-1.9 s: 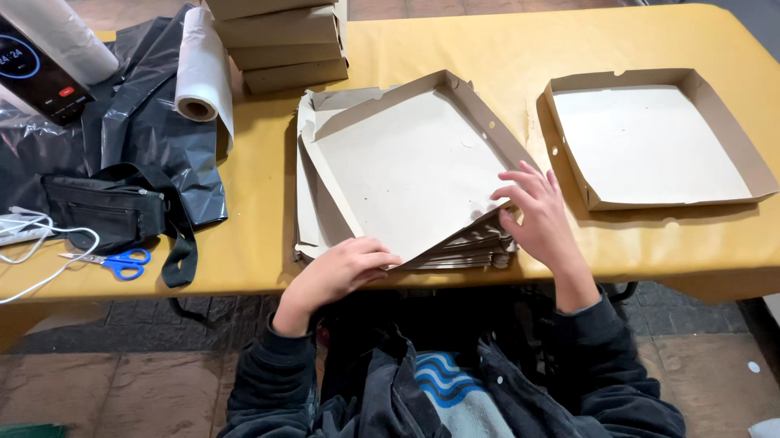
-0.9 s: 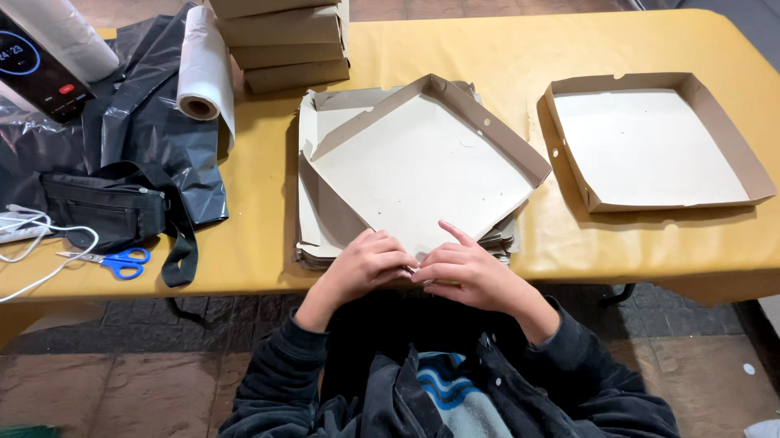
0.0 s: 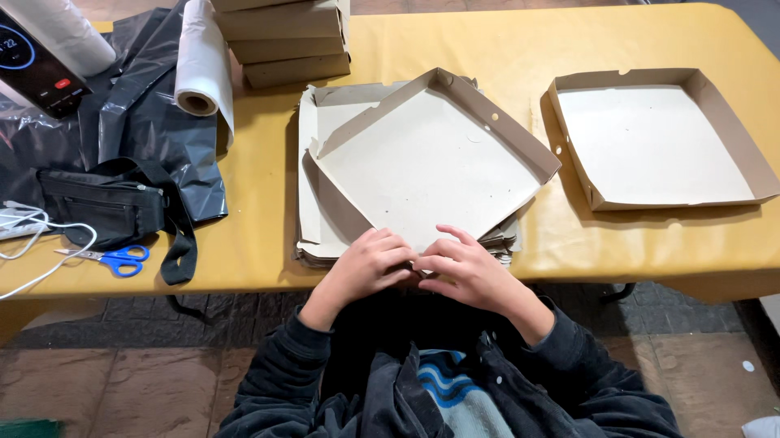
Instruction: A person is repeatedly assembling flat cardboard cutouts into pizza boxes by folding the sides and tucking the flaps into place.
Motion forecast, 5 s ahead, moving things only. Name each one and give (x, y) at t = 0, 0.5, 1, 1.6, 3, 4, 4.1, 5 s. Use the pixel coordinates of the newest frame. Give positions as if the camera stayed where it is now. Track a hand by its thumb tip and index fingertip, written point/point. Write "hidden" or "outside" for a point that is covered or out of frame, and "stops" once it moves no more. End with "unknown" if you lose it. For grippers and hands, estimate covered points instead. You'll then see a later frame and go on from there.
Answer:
brown cardboard pizza box tray: (430, 165) (427, 171) (424, 165) (407, 164) (433, 159) (476, 139) (506, 137) (720, 128)
left hand: (415, 272)/(411, 263) (377, 247)/(375, 235) (342, 231)/(347, 231) (340, 255)/(348, 249) (412, 277)/(433, 232) (463, 255)/(468, 247) (487, 256)/(493, 250) (647, 216)/(653, 211)
right hand: (415, 283)/(411, 266) (431, 286)/(426, 276) (485, 259)/(472, 247) (515, 211)/(503, 204) (411, 261)/(412, 255) (523, 218)/(517, 211) (557, 213)/(562, 194) (777, 188)/outside

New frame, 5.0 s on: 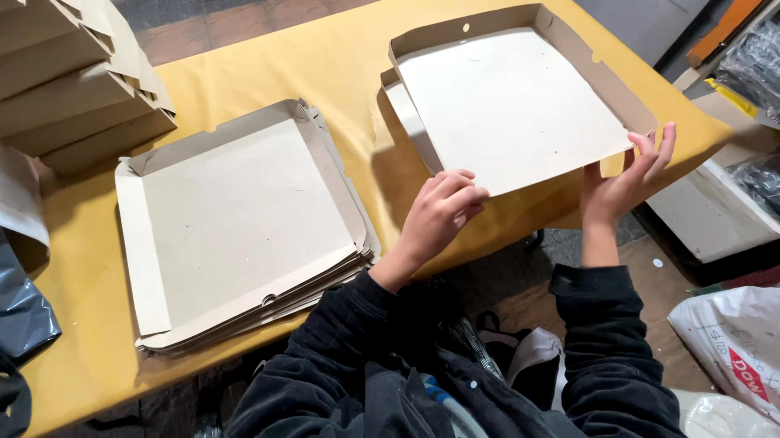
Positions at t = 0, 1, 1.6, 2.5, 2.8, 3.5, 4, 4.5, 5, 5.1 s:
brown cardboard pizza box tray: (514, 103) (491, 103) (482, 100) (473, 94) (478, 99) (478, 108) stops
left hand: (483, 203)/(484, 198) (461, 188)/(431, 146) (446, 176)/(413, 136) (439, 170)/(424, 137) (448, 182)/(423, 136) (388, 253)/(384, 241) (338, 268)/(336, 257) (326, 252)/(325, 253) (321, 247)/(319, 249) (323, 247)/(322, 248)
right hand: (585, 140)/(626, 137) (571, 134)/(613, 91) (579, 122)/(581, 97) (574, 103)/(579, 108) (588, 103)/(583, 107) (505, 144)/(509, 133) (382, 233)/(373, 226) (364, 235)/(362, 231) (360, 227)/(359, 222) (354, 230)/(353, 224)

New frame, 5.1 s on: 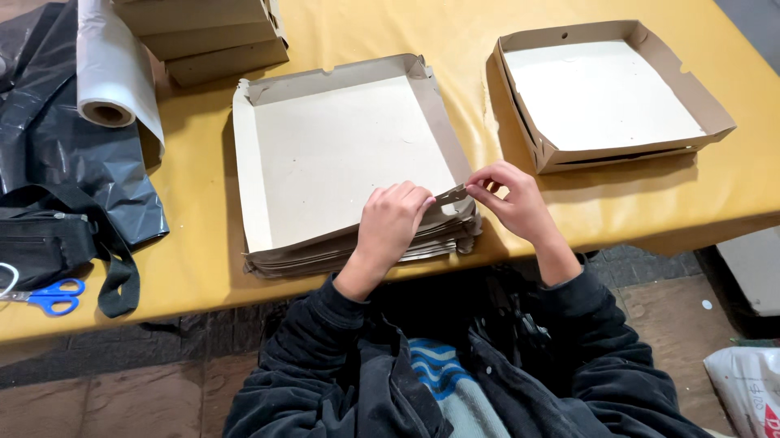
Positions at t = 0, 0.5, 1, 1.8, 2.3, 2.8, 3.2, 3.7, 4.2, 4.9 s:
brown cardboard pizza box tray: (347, 157) (345, 157) (344, 154) (348, 152) (351, 159) (344, 149) (341, 145) (340, 143) (345, 139) (346, 141)
left hand: (433, 200)/(428, 201) (434, 202)/(429, 203) (369, 231)/(371, 222) (294, 249)/(293, 246) (360, 276)/(355, 270) (393, 252)/(400, 245) (384, 245)/(384, 237) (387, 241)/(383, 239) (385, 242)/(390, 237) (372, 239)/(372, 232)
right hand: (467, 190)/(468, 184) (450, 194)/(455, 183) (448, 207)/(449, 196) (459, 197)/(459, 188) (466, 184)/(474, 160) (419, 236)/(408, 212) (405, 254)/(394, 252) (407, 254)/(397, 253) (398, 244)/(391, 241) (397, 253)/(397, 238)

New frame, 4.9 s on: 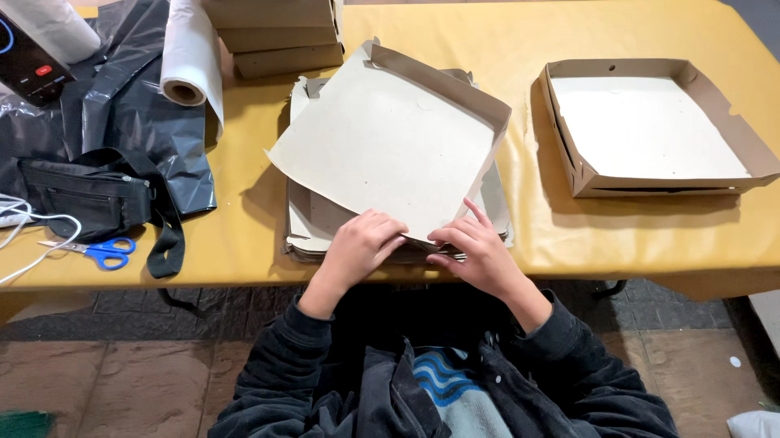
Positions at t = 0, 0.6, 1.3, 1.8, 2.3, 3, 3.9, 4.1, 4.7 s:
brown cardboard pizza box tray: (394, 141) (419, 149) (413, 164) (410, 157) (412, 151) (412, 156) (430, 159) (434, 162) (415, 165)
left hand: (404, 238)/(404, 231) (338, 225)/(335, 223) (388, 271)/(386, 271) (406, 263)/(417, 257) (417, 266)/(433, 231) (407, 257)/(418, 239) (348, 224)/(354, 223) (332, 222)/(339, 223) (379, 277)/(386, 265)
right hand: (427, 254)/(429, 239) (490, 237)/(485, 230) (509, 204)/(513, 189) (432, 259)/(428, 243) (419, 261)/(412, 256) (408, 274)/(416, 250) (483, 254)/(490, 247) (493, 258)/(496, 251) (505, 213)/(505, 203)

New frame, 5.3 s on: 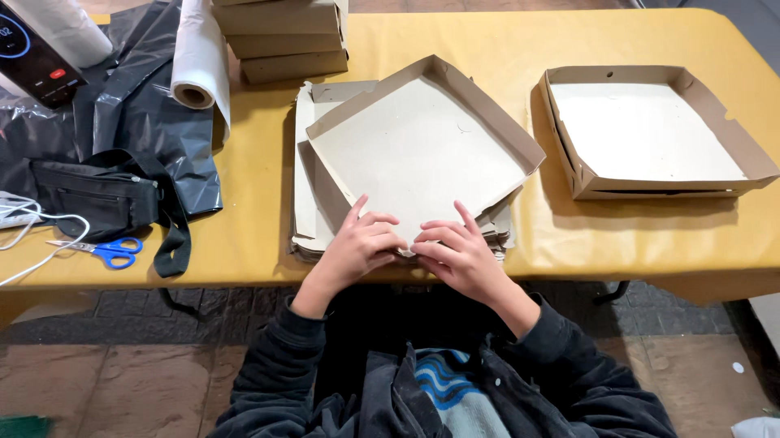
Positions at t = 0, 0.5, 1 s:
left hand: (402, 259)/(401, 248) (413, 259)/(409, 250) (420, 258)/(423, 248)
right hand: (417, 255)/(412, 250) (429, 272)/(418, 271) (423, 267)/(420, 260)

